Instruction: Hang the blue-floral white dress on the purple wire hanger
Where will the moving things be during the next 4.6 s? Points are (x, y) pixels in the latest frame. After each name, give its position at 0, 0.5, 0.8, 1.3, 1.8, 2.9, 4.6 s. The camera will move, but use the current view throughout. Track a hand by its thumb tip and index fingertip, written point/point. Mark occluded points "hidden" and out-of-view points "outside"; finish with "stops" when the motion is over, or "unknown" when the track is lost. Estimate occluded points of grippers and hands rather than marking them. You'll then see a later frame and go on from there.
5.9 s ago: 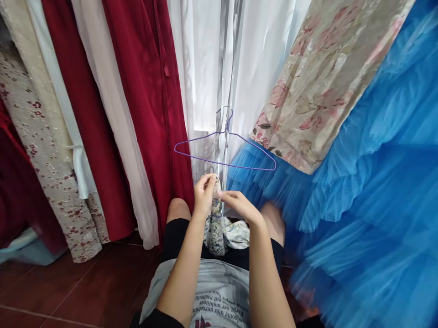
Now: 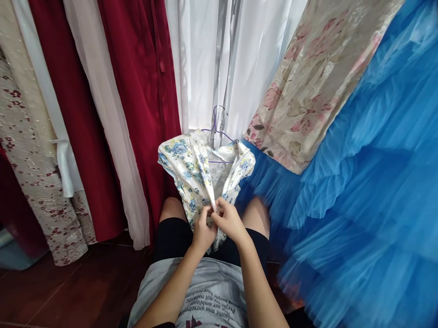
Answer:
blue-floral white dress: (204, 185) (205, 185) (205, 185) (208, 183) (212, 188) (203, 187) (228, 190)
left hand: (217, 219)/(216, 209) (214, 213)/(216, 214) (212, 214)/(212, 219) (213, 226)/(211, 232) (215, 142)/(218, 143) (161, 121)/(163, 126) (201, 192)/(196, 194)
right hand: (215, 215)/(215, 211) (218, 208)/(217, 208) (219, 206)/(217, 209) (218, 140)/(217, 141) (224, 143)/(221, 146) (205, 176)/(203, 177) (249, 144)/(249, 147)

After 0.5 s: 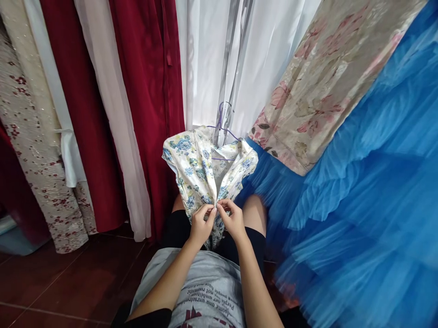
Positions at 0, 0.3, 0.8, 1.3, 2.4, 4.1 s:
blue-floral white dress: (207, 182) (207, 181) (211, 180) (214, 185) (206, 184) (230, 188)
left hand: (215, 210)/(217, 211) (213, 211)/(213, 216) (213, 223)/(211, 228) (220, 139)/(223, 140) (166, 115)/(167, 120) (203, 188)/(198, 190)
right hand: (219, 205)/(218, 206) (220, 204)/(218, 206) (223, 137)/(222, 138) (229, 141)/(226, 144) (208, 173)/(205, 174) (254, 142)/(254, 146)

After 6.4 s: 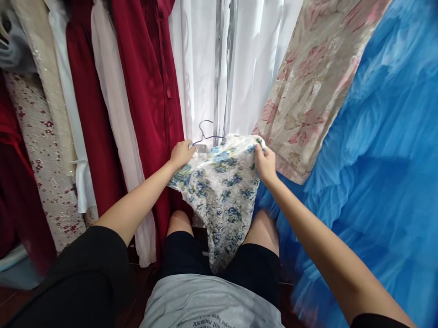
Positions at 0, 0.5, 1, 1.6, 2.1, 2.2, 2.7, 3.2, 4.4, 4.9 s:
blue-floral white dress: (220, 191) (166, 227) (216, 189) (223, 201) (221, 200) (222, 199) (221, 194) (225, 199) (227, 195) (234, 201)
purple wire hanger: (207, 140) (178, 173) (229, 146) (220, 156) stops
left hand: (196, 145)/(193, 150) (210, 141)/(206, 161) (182, 168)/(202, 171) (215, 213)/(212, 207) (208, 213)/(200, 206) (211, 218)/(201, 209) (229, 229)/(232, 231) (222, 188)/(222, 179) (173, 167)/(176, 169) (199, 193)/(201, 197)
right hand: (258, 147)/(255, 156) (218, 191)/(219, 164) (254, 168)/(262, 161) (255, 197)/(253, 198) (225, 211)/(227, 223) (224, 214)/(224, 223) (230, 180)/(229, 183) (231, 158)/(228, 161) (240, 199)/(237, 202) (255, 205)/(255, 213)

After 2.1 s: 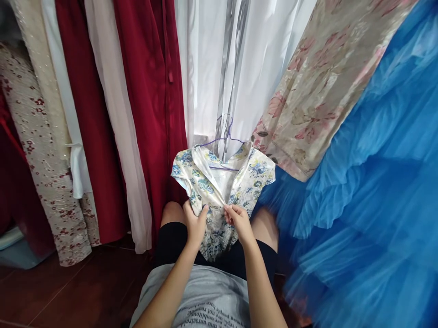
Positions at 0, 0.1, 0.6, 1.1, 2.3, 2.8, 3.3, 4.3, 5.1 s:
blue-floral white dress: (220, 193) (221, 192) (220, 187) (225, 192) (227, 188) (233, 195) (244, 191) (231, 236) (210, 195)
left hand: (207, 205)/(198, 198) (210, 210)/(199, 201) (227, 222)/(229, 224) (222, 181)/(223, 172) (172, 157)/(175, 160) (198, 185)/(200, 189) (239, 199)/(240, 198) (200, 227)/(196, 220) (185, 156)/(182, 158)
right hand: (224, 204)/(226, 216) (223, 207)/(222, 216) (231, 173)/(230, 176) (234, 150)/(231, 154) (240, 193)/(237, 195) (254, 199)/(253, 207) (241, 195)/(226, 194) (252, 222)/(253, 223) (246, 171)/(245, 172)

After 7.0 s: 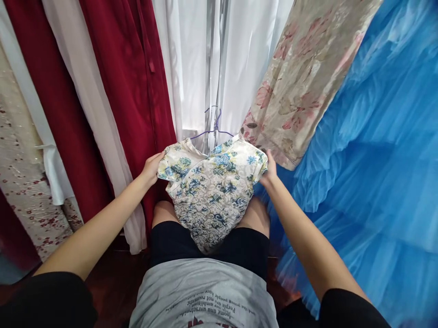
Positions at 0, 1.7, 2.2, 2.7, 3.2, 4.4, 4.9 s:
blue-floral white dress: (212, 187) hidden (200, 193) (205, 192) (206, 188) (207, 190) (211, 187)
purple wire hanger: (215, 136) hidden (208, 143) stops

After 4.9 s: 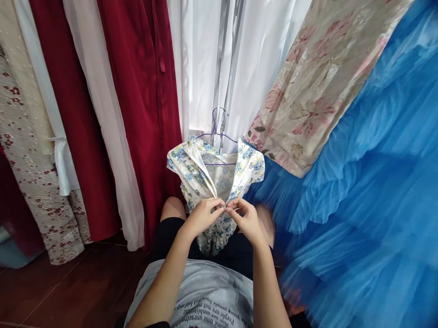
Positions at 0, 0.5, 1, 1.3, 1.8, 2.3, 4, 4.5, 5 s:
blue-floral white dress: (214, 190) (212, 190) (214, 189) (216, 188) (211, 189) (211, 190) (222, 229) (202, 198) (200, 192)
left hand: (225, 209)/(227, 211) (223, 207)/(230, 207) (215, 157)/(214, 160) (220, 134)/(219, 134) (213, 149)/(223, 144) (204, 134)/(209, 127) (207, 221)/(199, 220) (162, 174)/(166, 175) (161, 153)/(168, 154)
right hand: (228, 209)/(228, 210) (222, 209)/(222, 214) (218, 214)/(222, 220) (222, 220)/(226, 226) (219, 145)/(219, 159) (216, 161)/(219, 167) (244, 204)/(241, 207) (231, 167)/(225, 159) (231, 170)/(231, 170)

